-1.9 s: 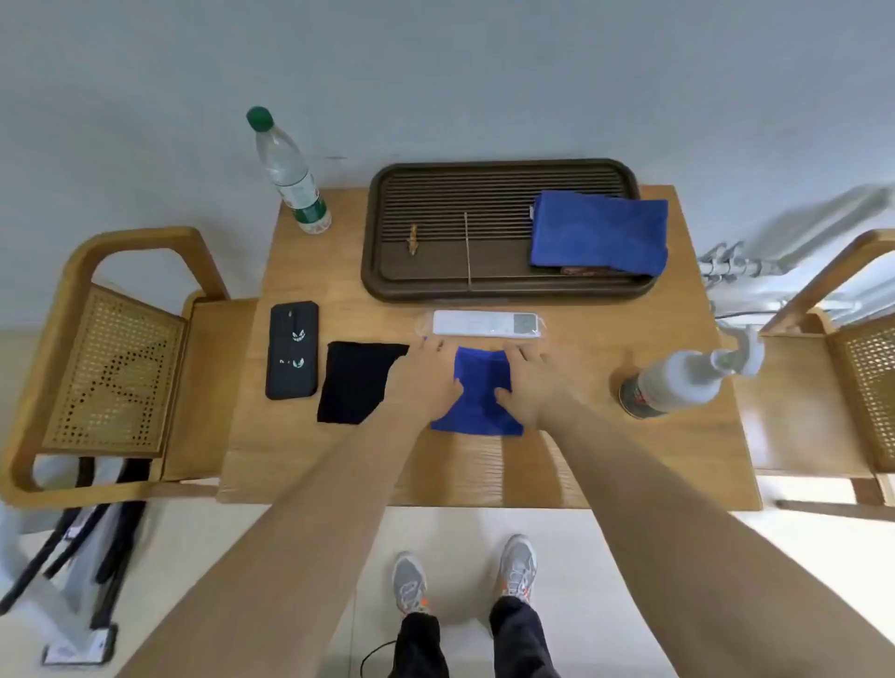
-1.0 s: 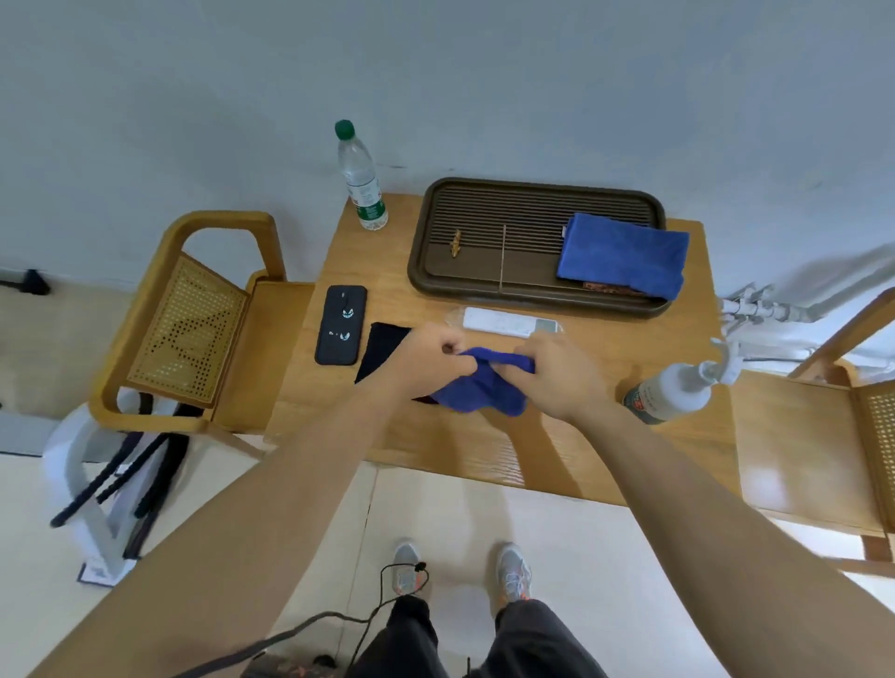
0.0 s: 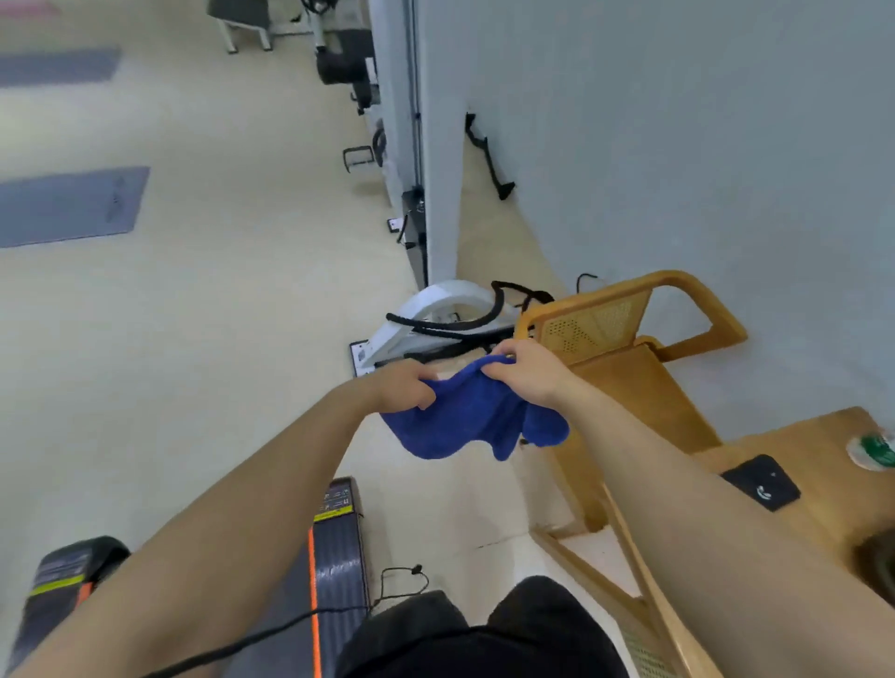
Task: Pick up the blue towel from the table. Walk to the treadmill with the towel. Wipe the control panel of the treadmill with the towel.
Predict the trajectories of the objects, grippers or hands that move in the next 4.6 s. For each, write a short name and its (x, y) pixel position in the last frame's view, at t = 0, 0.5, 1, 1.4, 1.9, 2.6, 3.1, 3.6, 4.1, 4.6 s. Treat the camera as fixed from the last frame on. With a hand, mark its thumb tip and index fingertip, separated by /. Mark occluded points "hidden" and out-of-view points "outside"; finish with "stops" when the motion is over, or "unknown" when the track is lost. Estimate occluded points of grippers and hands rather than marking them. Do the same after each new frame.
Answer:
small blue towel: (473, 410) (300, 301) (132, 307) outside outside hidden hidden hidden hidden hidden
left hand: (420, 401)/(421, 401) (247, 311)/(247, 315) (83, 327)/(93, 340) outside outside unknown
right hand: (486, 364)/(491, 377) (300, 267)/(309, 272) (115, 280)/(124, 283) outside outside unknown

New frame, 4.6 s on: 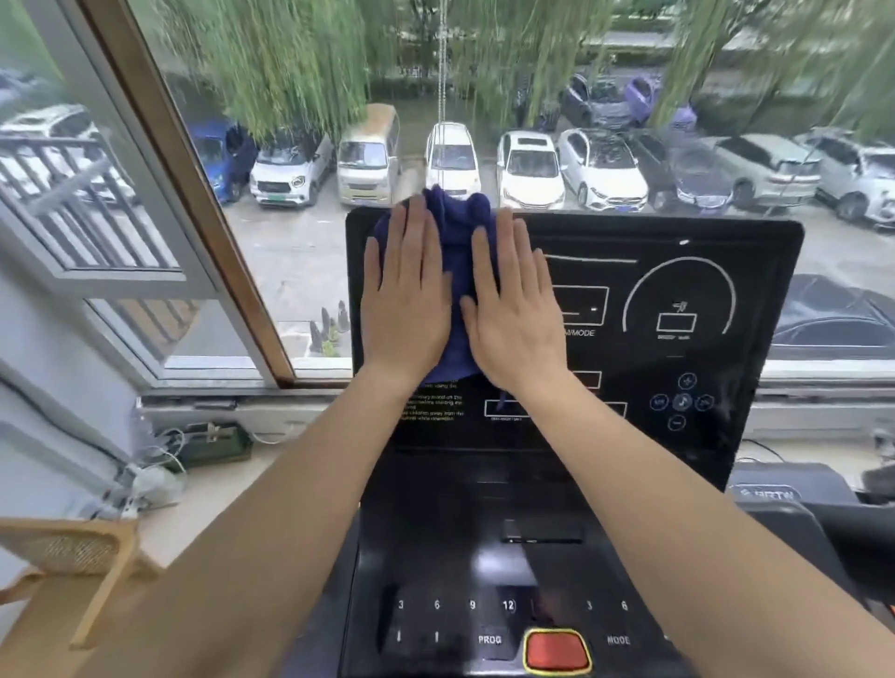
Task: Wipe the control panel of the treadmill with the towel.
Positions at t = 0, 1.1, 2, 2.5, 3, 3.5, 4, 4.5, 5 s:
small blue towel: (456, 284) (481, 302) (539, 404) (667, 286) (645, 347) (635, 438) (639, 414) (523, 422) (396, 459)
left hand: (439, 268)/(414, 211) (467, 298)/(435, 237) (531, 400)/(521, 342) (654, 283)/(643, 213) (632, 336)/(632, 273) (628, 445)/(641, 394) (624, 411)/(629, 355) (516, 425)/(510, 370) (397, 471)/(382, 427)
right hand: (474, 291)/(492, 228) (497, 302)/(518, 230) (554, 416)/(586, 354) (685, 289)/(730, 227) (656, 341)/(695, 282) (634, 442)/(670, 396) (651, 406)/(677, 362) (530, 416)/(552, 364) (417, 466)/(419, 414)

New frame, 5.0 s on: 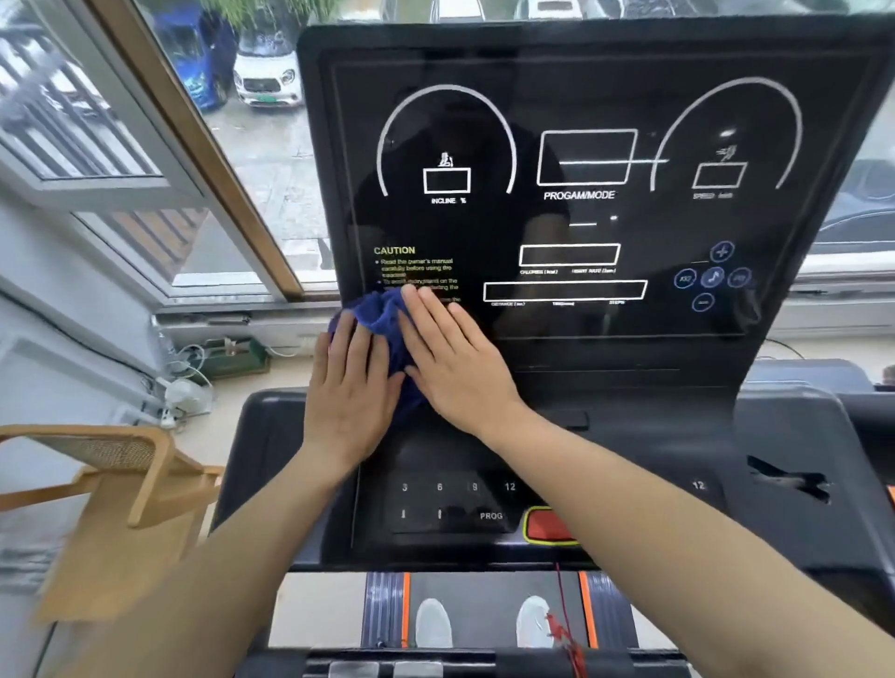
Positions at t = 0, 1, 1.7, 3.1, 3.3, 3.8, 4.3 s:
small blue towel: (387, 350) (520, 396) (645, 405) (412, 412) (408, 458) (433, 503) (421, 513)
left hand: (390, 363)/(371, 318) (497, 367)/(500, 369) (620, 369)/(621, 373) (394, 412)/(389, 404) (388, 431)/(383, 420) (422, 510)/(427, 463) (417, 542)/(412, 483)
right hand: (411, 356)/(408, 301) (553, 370)/(547, 371) (676, 392)/(679, 372) (441, 406)/(419, 386) (443, 425)/(425, 395) (435, 537)/(447, 475) (422, 559)/(436, 489)

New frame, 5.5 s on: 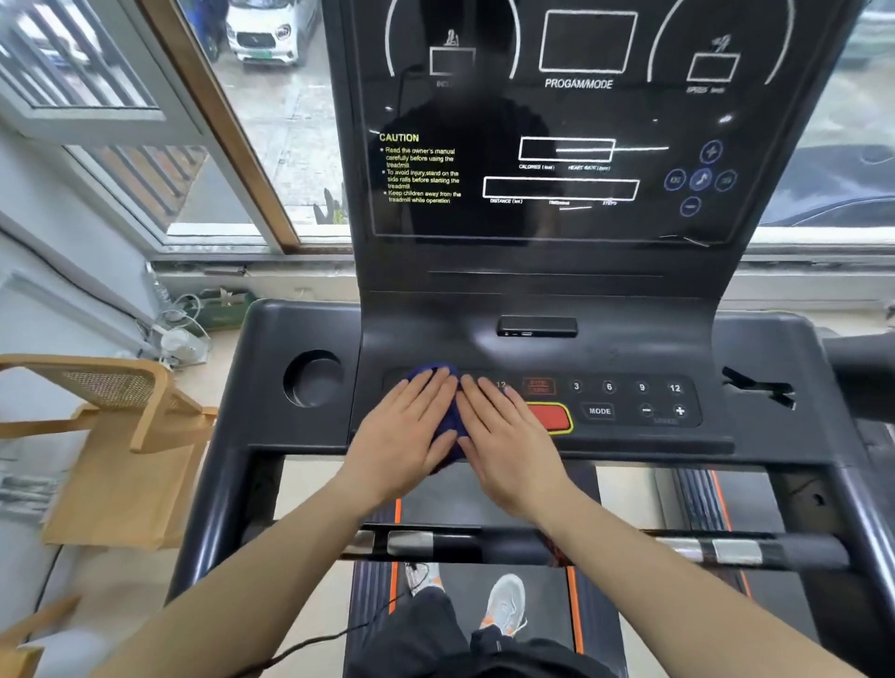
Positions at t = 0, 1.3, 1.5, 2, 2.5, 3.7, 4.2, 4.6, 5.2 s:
small blue towel: (450, 408) (624, 383) (683, 397) (598, 427) (682, 406) (642, 406) (584, 401) (400, 407) (607, 421)
left hand: (448, 429)/(442, 382) (623, 392)/(618, 347) (690, 412)/(689, 369) (580, 461)/(591, 398) (653, 402)/(664, 376) (635, 415)/(645, 391) (579, 413)/(596, 386) (409, 420)/(413, 381) (600, 445)/(613, 409)
right hand: (465, 436)/(468, 396) (637, 400)/(639, 363) (698, 420)/(709, 385) (610, 456)/(610, 407) (716, 417)/(712, 393) (665, 429)/(671, 397) (600, 432)/(609, 398) (427, 417)/(430, 371) (641, 444)/(646, 402)

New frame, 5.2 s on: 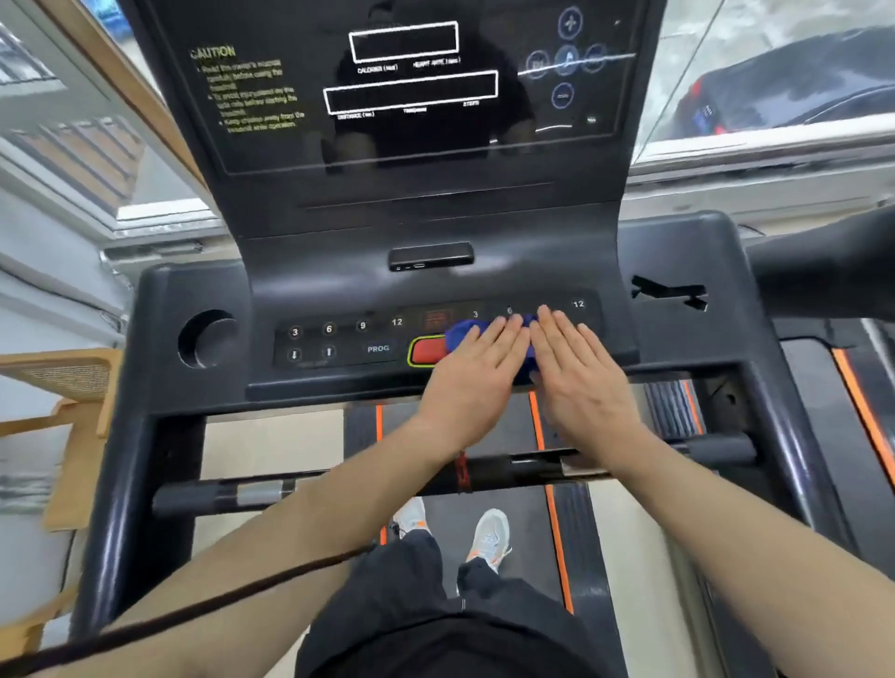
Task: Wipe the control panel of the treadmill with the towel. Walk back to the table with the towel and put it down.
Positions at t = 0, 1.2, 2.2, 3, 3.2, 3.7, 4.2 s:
small blue towel: (506, 347) (373, 348) (324, 483) outside outside hidden hidden
left hand: (496, 371)/(512, 334) (366, 367)/(373, 322) (294, 380)/(277, 438) outside outside unknown
right hand: (543, 366)/(544, 322) (394, 361)/(407, 325) (303, 403)/(339, 465) outside unknown

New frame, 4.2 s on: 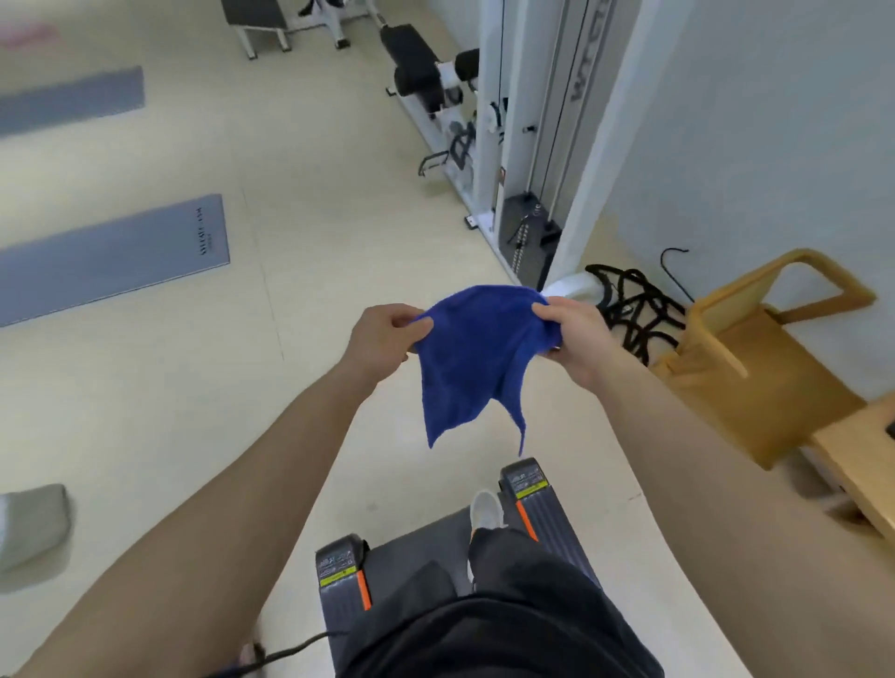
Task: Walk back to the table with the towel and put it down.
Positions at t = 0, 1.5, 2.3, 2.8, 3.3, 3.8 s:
small blue towel: (478, 350) (622, 245) (884, 430) outside outside outside
left hand: (427, 322)/(434, 328) (613, 248)/(616, 252) outside outside outside outside
right hand: (534, 312)/(524, 309) (617, 256)/(612, 254) outside outside outside outside

